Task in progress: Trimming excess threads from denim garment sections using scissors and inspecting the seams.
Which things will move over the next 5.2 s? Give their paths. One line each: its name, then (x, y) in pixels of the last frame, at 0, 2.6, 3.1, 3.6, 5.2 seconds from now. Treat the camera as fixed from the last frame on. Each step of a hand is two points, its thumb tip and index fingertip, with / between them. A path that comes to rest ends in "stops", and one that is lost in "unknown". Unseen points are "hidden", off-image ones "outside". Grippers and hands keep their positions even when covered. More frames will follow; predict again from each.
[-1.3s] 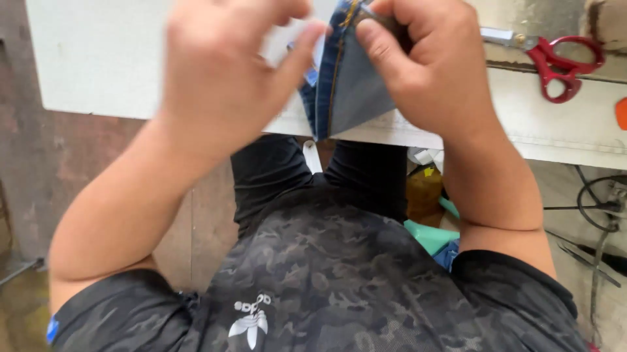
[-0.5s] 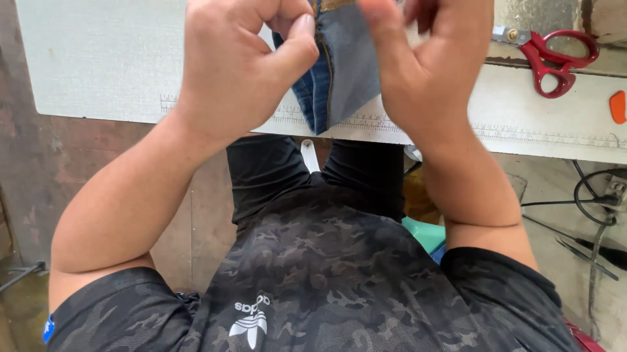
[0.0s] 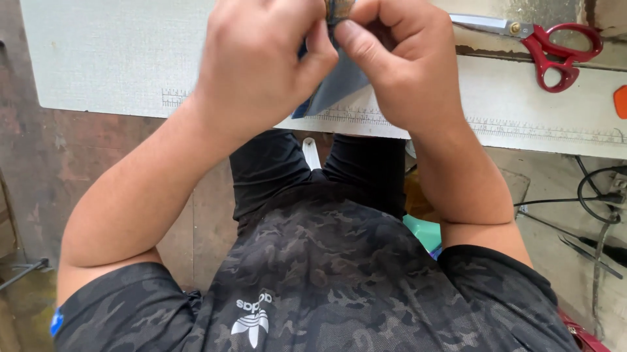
blue denim jeans leg: (335, 64) hidden (354, 28) (346, 28) (342, 70)
left hand: (317, 18)/(303, 36) (344, 44)/(335, 61) outside (331, 3)/(307, 3) outside/(325, 21)
right hand: (344, 26)/(353, 44) outside/(340, 4) outside/(415, 11) outside (350, 4)/(364, 37)

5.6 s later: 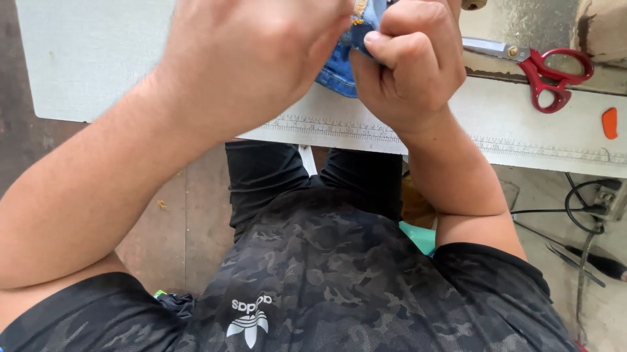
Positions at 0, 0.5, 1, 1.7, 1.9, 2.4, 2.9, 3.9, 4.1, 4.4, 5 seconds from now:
blue denim jeans leg: (348, 49) (340, 43) (338, 46) (319, 59) (305, 53) (307, 50) (330, 65) (384, 81) (384, 82) (382, 84) (386, 87)
red-handled scissors: (522, 54) (522, 54) (522, 54) (522, 54) (522, 54) (522, 54) (522, 54) (473, 115) (460, 118) (463, 116) (498, 111)
right hand: (373, 23)/(380, 50) (373, 45)/(389, 61) (388, 42)/(394, 64) (349, 16)/(345, 27) (347, 29)/(341, 34) (335, 35)/(339, 54) (346, 38)/(353, 60) (411, 85)/(417, 89) (394, 82)/(410, 91) (390, 78)/(412, 89) (403, 55)/(436, 75)

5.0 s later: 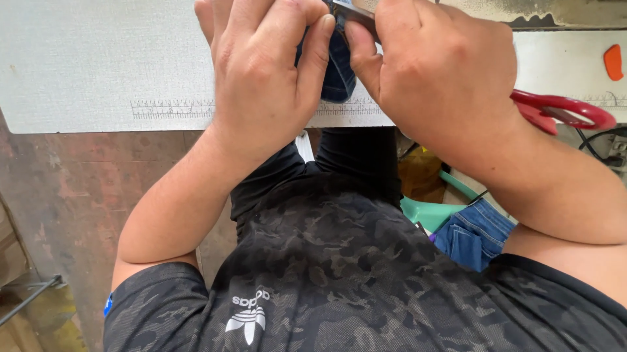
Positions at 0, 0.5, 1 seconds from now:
red-handled scissors: (460, 64) (477, 62) (437, 65)
right hand: (360, 19)/(397, 36) (361, 17)/(393, 16) (374, 1)/(392, 47)

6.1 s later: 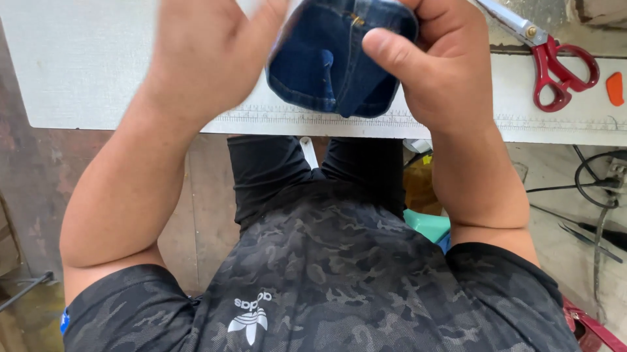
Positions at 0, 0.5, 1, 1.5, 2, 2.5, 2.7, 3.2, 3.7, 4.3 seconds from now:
blue denim jeans leg: (335, 57) (333, 30) (363, 34) (357, 33) (338, 36) (338, 30) (346, 36) (362, 34) (360, 37) (358, 40)
red-handled scissors: (538, 38) (538, 38) (538, 38) (538, 38) (538, 38) (538, 38) (538, 38) (546, 45) (430, 82) (460, 64)
right hand: (370, 37)/(372, 27) (387, 18)/(377, 26) (364, 47)/(364, 70) (362, 45)/(368, 69) (358, 53)/(374, 71) (379, 46)/(388, 66) (363, 56)/(370, 68) (502, 19)/(523, 21) (419, 56)/(403, 77) (390, 45)/(413, 79)

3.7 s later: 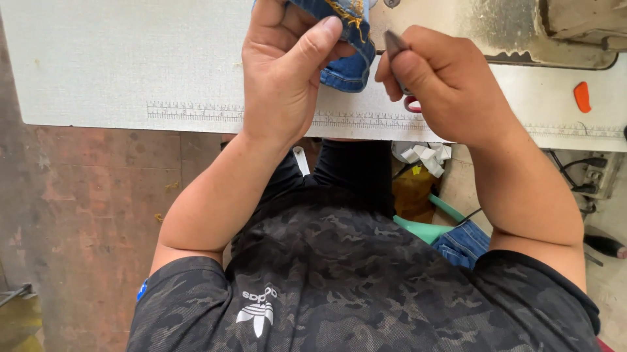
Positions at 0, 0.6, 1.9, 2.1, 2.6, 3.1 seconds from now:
blue denim jeans leg: (345, 37) (343, 38) (316, 34) (301, 34) (307, 35) (296, 40)
red-handled scissors: (407, 73) (433, 57) (398, 28) (388, 31) (382, 35) (410, 44)
left hand: (333, 26)/outside (338, 22)/outside (310, 1)/outside (315, 12)/outside (302, 14)/(274, 10) (260, 13)/outside
right hand: (400, 55)/(385, 76) (373, 46)/(395, 78) outside (339, 15)/(344, 12) (328, 18)/(331, 6) (338, 37)/(367, 27)

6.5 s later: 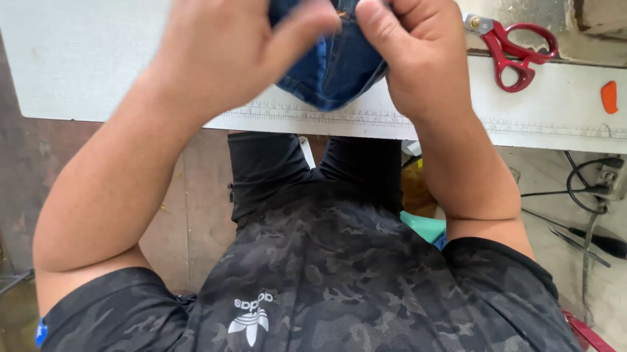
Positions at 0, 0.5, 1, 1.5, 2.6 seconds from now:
blue denim jeans leg: (331, 54) (303, 62) (313, 45) (318, 50) (363, 52)
right hand: (365, 8)/(356, 10) (333, 11)/(329, 28) (335, 11)/(335, 18) (352, 13)/(344, 17) (421, 1)/(431, 35)

